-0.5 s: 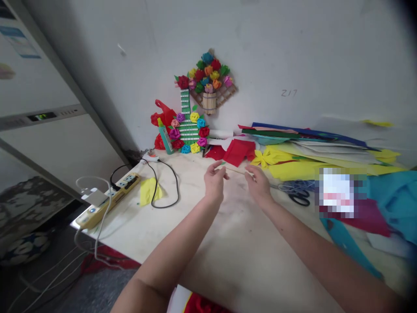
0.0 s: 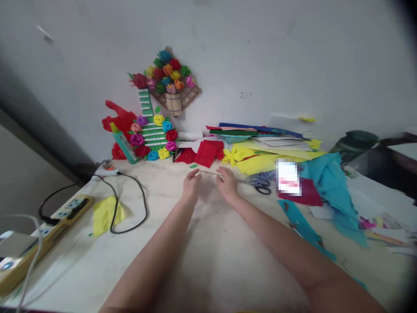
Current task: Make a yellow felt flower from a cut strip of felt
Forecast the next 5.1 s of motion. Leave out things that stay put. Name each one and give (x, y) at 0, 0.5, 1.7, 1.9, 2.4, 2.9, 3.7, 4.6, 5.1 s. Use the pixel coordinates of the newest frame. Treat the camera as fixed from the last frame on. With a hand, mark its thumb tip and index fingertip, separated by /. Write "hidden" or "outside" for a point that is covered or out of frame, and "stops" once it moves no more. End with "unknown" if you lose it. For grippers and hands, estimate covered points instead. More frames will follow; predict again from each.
thin wooden stick: (208, 173) (234, 173) stops
red felt square: (207, 154) (207, 153) (222, 187) (221, 187) (220, 184) (218, 185) (223, 180) (218, 180) (217, 180)
left hand: (201, 175)/(199, 170) (208, 175)/(205, 170) (212, 173)/(212, 171) (216, 176)/(213, 171) (213, 176)/(212, 177) (211, 173)/(209, 173) (216, 175)/(216, 178) (209, 174)/(209, 181) (208, 175)/(209, 180)
right hand: (219, 177)/(216, 170) (223, 160)/(222, 153) (223, 177)/(221, 174) (224, 178)/(222, 175) (227, 173)/(227, 177) (223, 178)/(221, 176) (232, 171)/(235, 180) (251, 173)/(247, 162) (256, 167)/(254, 168)

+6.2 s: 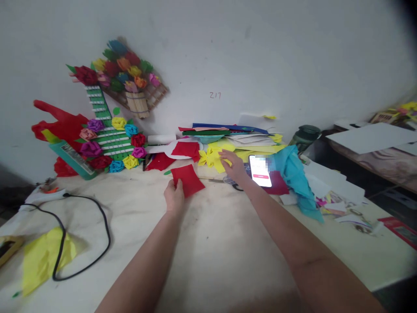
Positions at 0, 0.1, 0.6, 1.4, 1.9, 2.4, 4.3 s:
red felt square: (188, 180) (188, 180) (181, 175) (180, 172) stops
left hand: (181, 180)/(182, 183) (181, 180)/(180, 182) (177, 179)/(175, 178) (177, 169)/(161, 163) (206, 174)/(206, 175) (211, 169)/(211, 171) unknown
right hand: (224, 161)/(220, 158) (221, 167)/(216, 167) (215, 172)/(210, 170) (229, 168)/(225, 161) (228, 167)/(224, 160) (229, 167)/(226, 165) (231, 164)/(227, 155)

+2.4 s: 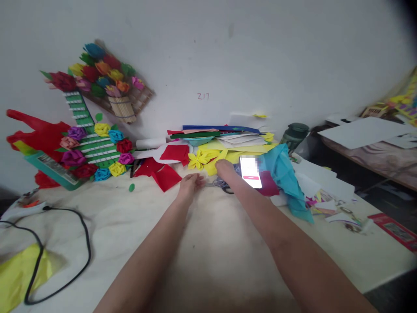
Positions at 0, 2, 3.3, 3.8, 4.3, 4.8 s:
long yellow felt strip: (225, 157) (226, 153) (187, 185) (178, 203) (196, 215) (210, 242)
right hand: (218, 170)/(216, 168) (219, 167)/(215, 158) (217, 173)/(213, 165) (203, 176)/(207, 177) (221, 191)/(223, 187) (222, 220)/(219, 225)

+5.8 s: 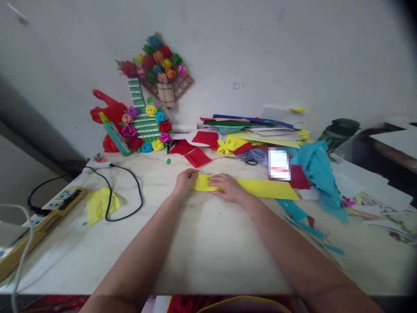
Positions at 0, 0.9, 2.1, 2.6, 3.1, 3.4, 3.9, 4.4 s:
left hand: (198, 175)/(199, 173) (192, 181)/(197, 170) (197, 177)/(196, 169) (198, 176)/(200, 165) stops
right hand: (213, 192)/(208, 185) (214, 187)/(209, 186) (209, 189)/(204, 187) (218, 173)/(218, 176) (220, 173)/(227, 179) (221, 172)/(221, 176) (222, 172)/(224, 179) (221, 174)/(221, 177)

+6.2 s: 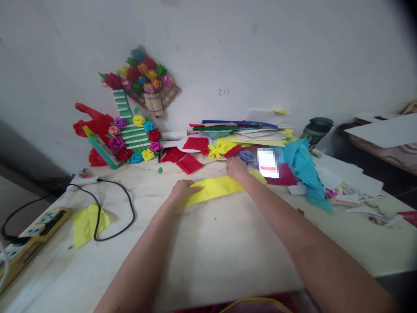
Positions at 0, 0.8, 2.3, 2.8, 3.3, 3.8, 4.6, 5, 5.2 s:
black-handled scissors: (233, 160) (228, 156) (230, 139) hidden hidden hidden (220, 171) (213, 184) (214, 185)
left hand: (202, 189)/(195, 192) (200, 189)/(196, 190) (201, 188)/(196, 191) (200, 188)/(195, 191) (202, 187)/(196, 192) (201, 188)/(196, 191) (204, 191)/(197, 191) (204, 194)/(202, 187) (203, 194)/(202, 190)
right hand: (228, 166)/(227, 164) (231, 156)/(230, 157) (230, 147)/(228, 145) (235, 167)/(238, 165) (235, 155)/(238, 154) (233, 151)/(233, 150) (221, 174)/(224, 178) (218, 185)/(222, 185) (219, 184)/(222, 187)

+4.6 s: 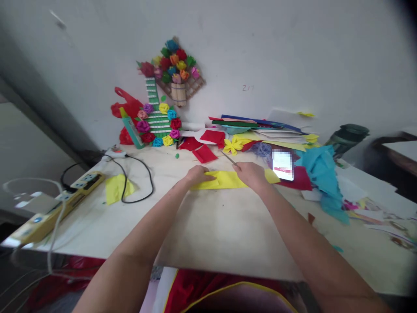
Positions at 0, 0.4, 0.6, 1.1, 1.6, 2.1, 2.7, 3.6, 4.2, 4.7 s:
long yellow felt strip: (229, 180) (227, 181) (226, 180) (227, 180) (228, 180) (241, 177) (241, 177) (231, 177) stops
black-handled scissors: (233, 163) (225, 174) (226, 175) (230, 173) (228, 173) (220, 176) (219, 175) (215, 178) (215, 177) (223, 171)
left hand: (215, 178)/(208, 178) (215, 181)/(214, 175) (214, 182)/(214, 178) (215, 190)/(216, 178) (211, 190)/(212, 184) (208, 189)/(210, 187) (207, 188)/(210, 188) (196, 168)/(198, 166) (212, 178)/(203, 177) (212, 181)/(205, 178)
right hand: (234, 166)/(236, 170) (229, 176)/(232, 177) (230, 175)/(233, 179) (234, 180)/(231, 174) (228, 179)/(229, 170) (220, 183)/(219, 174) (221, 182)/(220, 174) (221, 185)/(217, 176) (221, 185)/(218, 176) (222, 179)/(223, 172)

